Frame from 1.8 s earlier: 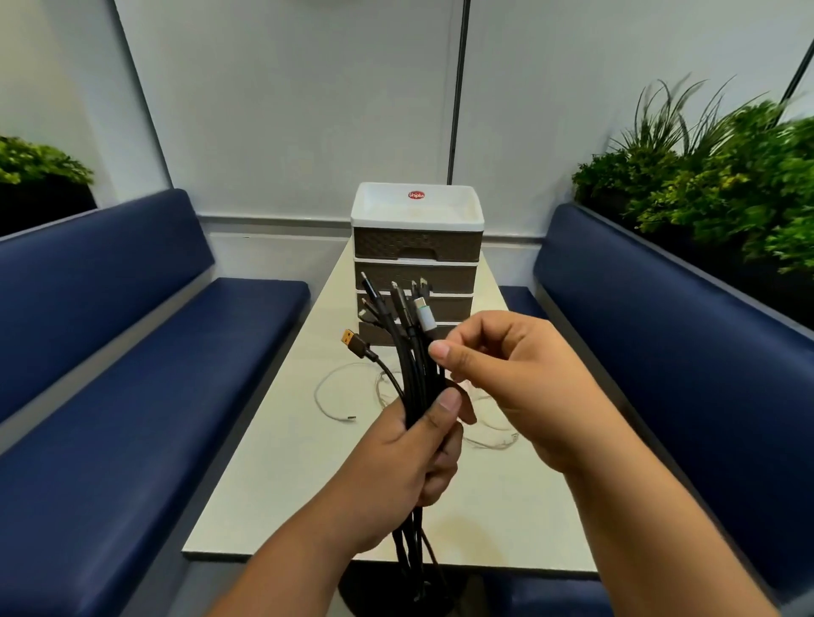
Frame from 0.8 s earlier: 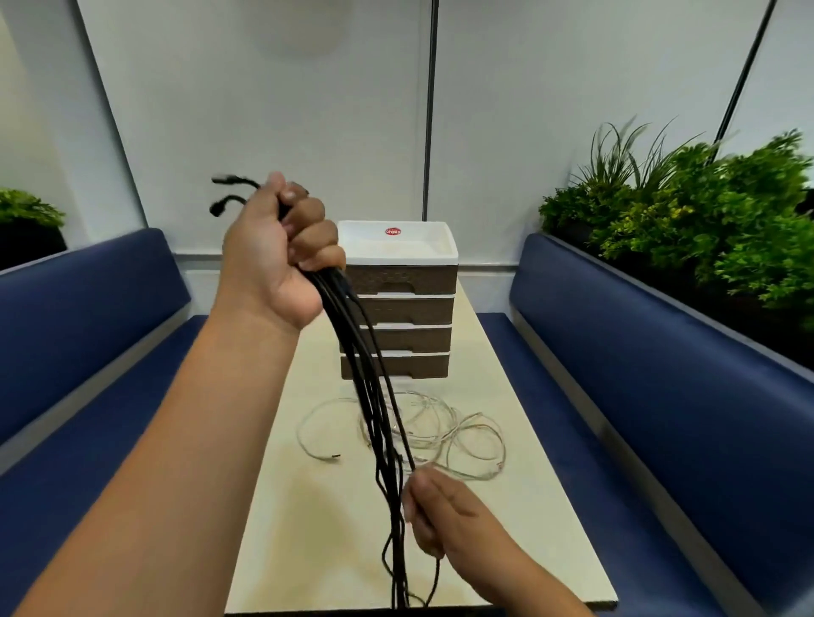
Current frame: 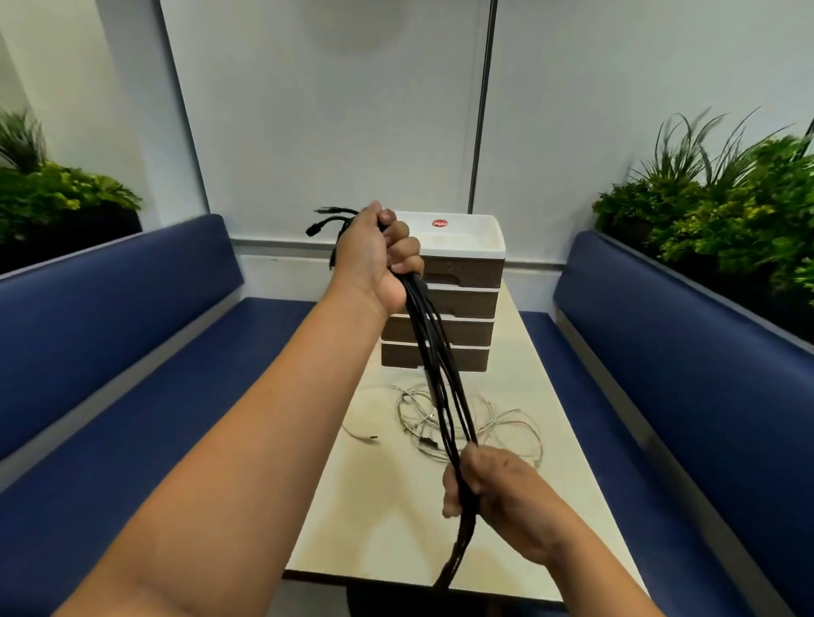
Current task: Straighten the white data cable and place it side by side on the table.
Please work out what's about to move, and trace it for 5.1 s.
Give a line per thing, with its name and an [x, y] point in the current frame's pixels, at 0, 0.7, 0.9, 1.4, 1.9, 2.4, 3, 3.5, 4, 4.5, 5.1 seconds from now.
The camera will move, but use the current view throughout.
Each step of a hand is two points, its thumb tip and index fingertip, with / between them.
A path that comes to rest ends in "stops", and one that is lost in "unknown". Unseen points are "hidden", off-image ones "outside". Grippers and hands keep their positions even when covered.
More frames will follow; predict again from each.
bundle of black cables: [445, 394] [451, 406] [450, 400] [473, 440] [465, 478] [376, 470] [397, 486] [439, 471] [457, 471] [476, 472] [472, 470]
left hand: [386, 209]/[388, 221] [401, 174]/[398, 180] [377, 174]/[371, 177] [323, 298]/[317, 301] [278, 413]/[280, 419] [229, 442]/[239, 454] [226, 470]/[239, 521] [462, 507]/[467, 478] [491, 498]/[484, 505] [479, 498]/[476, 505] [483, 504]/[476, 501]
right hand: [461, 445]/[476, 486] [441, 383]/[441, 363] [429, 429]/[451, 450] [559, 555]/[584, 558] [592, 518]/[615, 529] [515, 502]/[528, 513] [521, 521]/[527, 522] [532, 517]/[544, 520] [531, 505]/[539, 507] [623, 518]/[612, 509] [582, 505]/[570, 458]

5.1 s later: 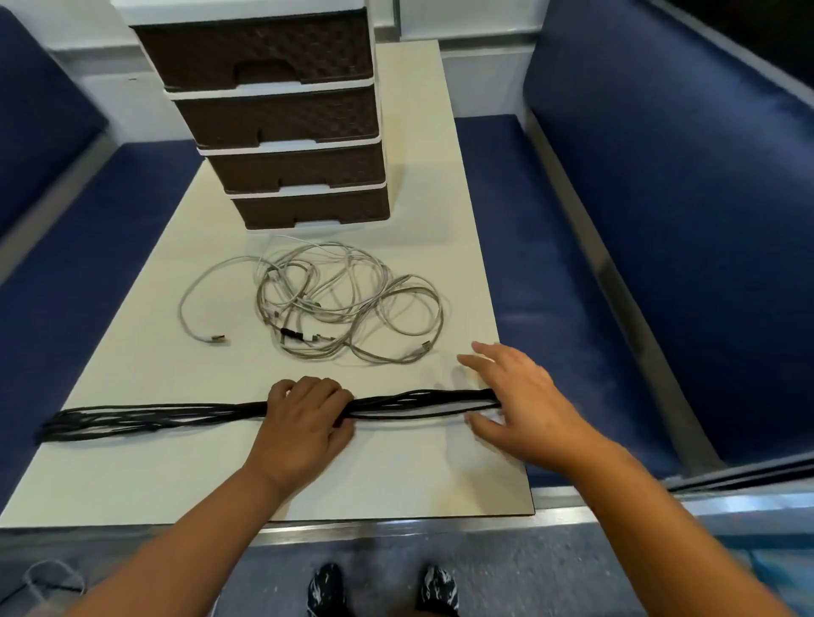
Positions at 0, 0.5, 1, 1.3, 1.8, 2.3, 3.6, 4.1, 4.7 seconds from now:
bundle of black cables: [280, 410] [281, 403] [277, 432] stops
white USB data cable: hidden hidden [353, 273] [256, 55] outside outside outside outside outside
tangle of thin white cables: [333, 303] [333, 303] [307, 285] [289, 255] [247, 234] [321, 258] [241, 238] [221, 236] [271, 265]
left hand: [347, 414]/[344, 407] [351, 414]/[337, 384] [285, 332]/[291, 325] [257, 221]/[266, 222] [231, 104]/[247, 90] [279, 192]/[282, 209] outside outside [204, 133]/[227, 155]
right hand: [464, 409]/[460, 348] [414, 405]/[410, 358] [350, 242]/[346, 260] outside/[261, 28] outside outside [261, 8]/[267, 25] outside outside

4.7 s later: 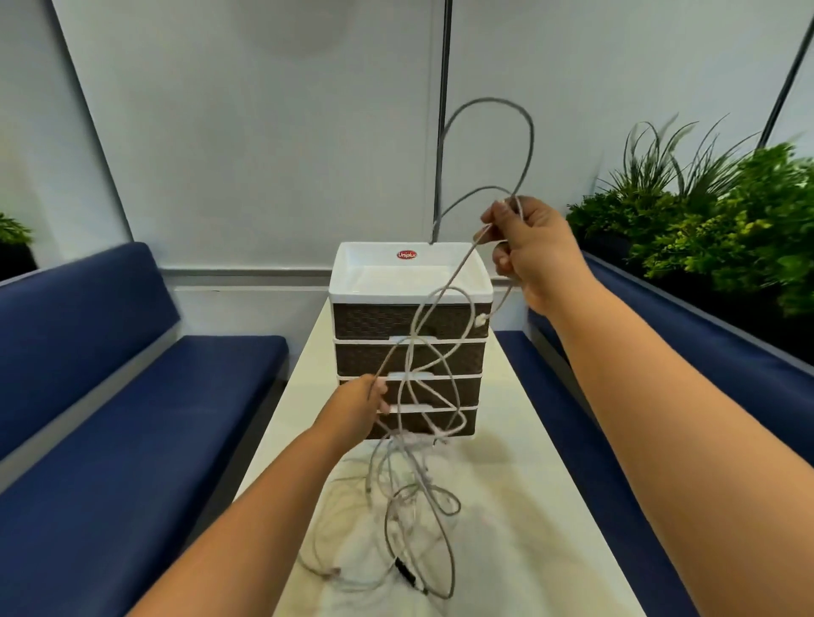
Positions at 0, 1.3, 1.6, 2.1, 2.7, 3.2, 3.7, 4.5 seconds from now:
white USB data cable: [496, 210] [504, 287] [543, 369] outside outside outside outside outside
tangle of thin white cables: [410, 490] [421, 530] stops
left hand: [378, 378]/[386, 392] [365, 367]/[386, 398] [367, 441]/[396, 480] outside outside unknown
right hand: [500, 203]/[487, 220] [532, 286]/[508, 303] [574, 382]/[548, 407] outside unknown

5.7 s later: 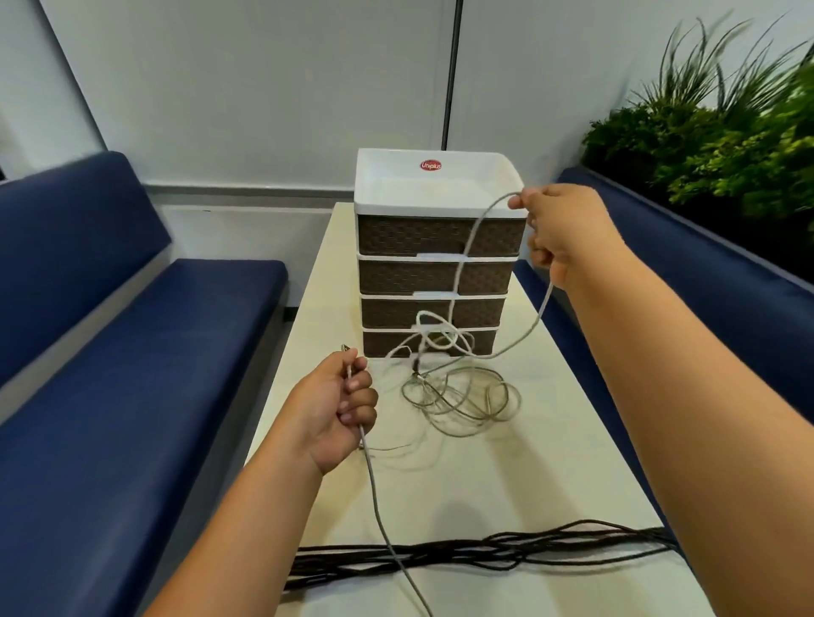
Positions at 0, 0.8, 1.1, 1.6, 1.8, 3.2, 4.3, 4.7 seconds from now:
white USB data cable: [379, 515] [388, 516] [385, 512] [378, 512] [384, 514] [413, 526] [387, 542] outside
white USB data cable: [468, 248] [443, 517] [451, 520] [444, 478] [445, 477] [474, 562] [456, 474] [523, 413]
tangle of thin white cables: [455, 388] [447, 406] stops
left hand: [357, 355]/[360, 369] [404, 373]/[418, 387] [422, 381]/[418, 384] [430, 391]/[423, 372] [440, 402]/[441, 421] [342, 305]/[372, 329] [269, 314]/[297, 335] [261, 338]/[299, 366]
right hand: [528, 185]/[506, 202] [432, 491]/[420, 493] [432, 371]/[416, 387] [431, 347]/[424, 359] [444, 341]/[442, 351] [401, 417]/[396, 478] [450, 364]/[448, 365] [557, 272]/[561, 271]

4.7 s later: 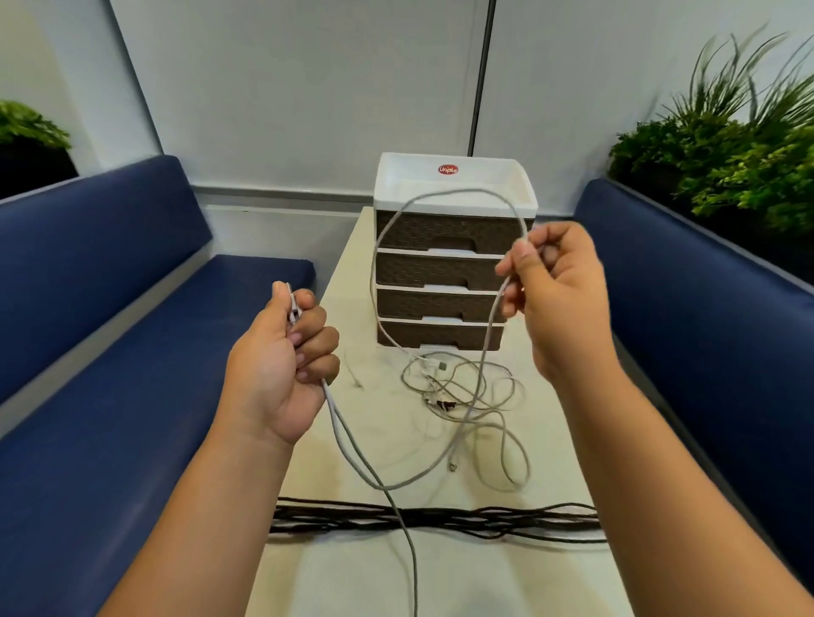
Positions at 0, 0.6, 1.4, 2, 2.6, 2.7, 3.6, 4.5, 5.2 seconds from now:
white USB data cable: [397, 511] outside outside outside outside outside outside [700, 415] [520, 536]
white USB data cable: [483, 356] [603, 533] outside outside outside outside outside [709, 399] [525, 540]
left hand: [281, 284]/[306, 304] [355, 441]/[385, 474] [618, 477]/[653, 535] [530, 531]/[612, 567] [290, 417]/[340, 479] [332, 437]/[378, 506] [578, 510]/[593, 598] outside/[709, 615] [499, 412]/[533, 476]
right hand: [521, 244]/[522, 242] [652, 440]/[655, 441] outside outside outside outside outside [782, 561]/outside outside

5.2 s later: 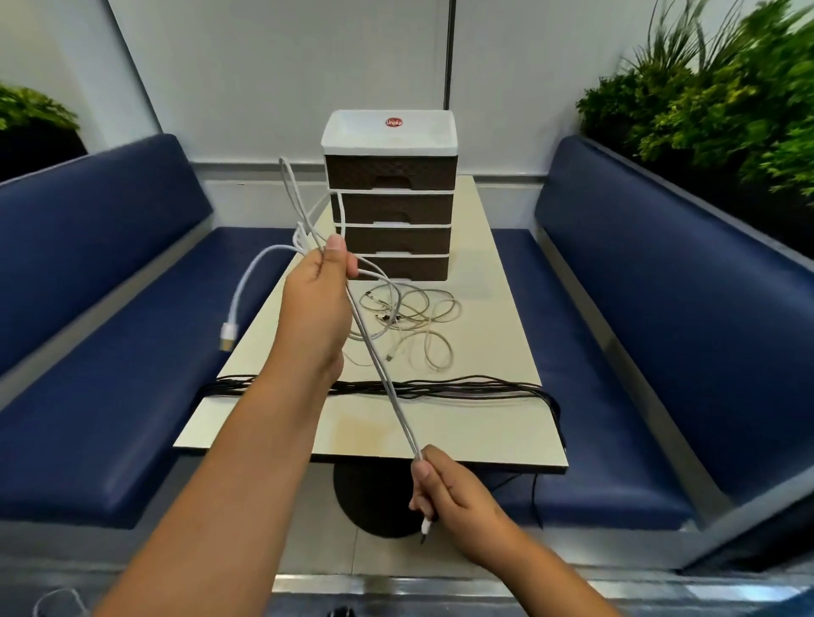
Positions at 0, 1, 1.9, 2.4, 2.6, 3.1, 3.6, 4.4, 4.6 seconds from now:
white USB data cable: [359, 318] [398, 398] [371, 430] [431, 394] [442, 397] [404, 419] [361, 376] [285, 335] [278, 334]
white USB data cable: [362, 321] [405, 389] [383, 436] [435, 394] [446, 399] [410, 419] [366, 376] [288, 337] [281, 335]
left hand: [333, 233]/[355, 271] [341, 233]/[349, 202] [403, 293]/[407, 328] [423, 445]/[420, 468] [429, 483]/[428, 501] [367, 290]/[408, 303] [350, 292]/[361, 314] [271, 253]/[276, 256] [268, 257]/[274, 257]
right hand: [414, 462]/[420, 493] [428, 547]/[427, 571] [464, 285]/[410, 315] [463, 229]/[447, 254] [466, 227]/[450, 257] [384, 361]/[374, 397] [348, 336]/[347, 378] [337, 326]/[334, 317] [332, 308]/[321, 303]

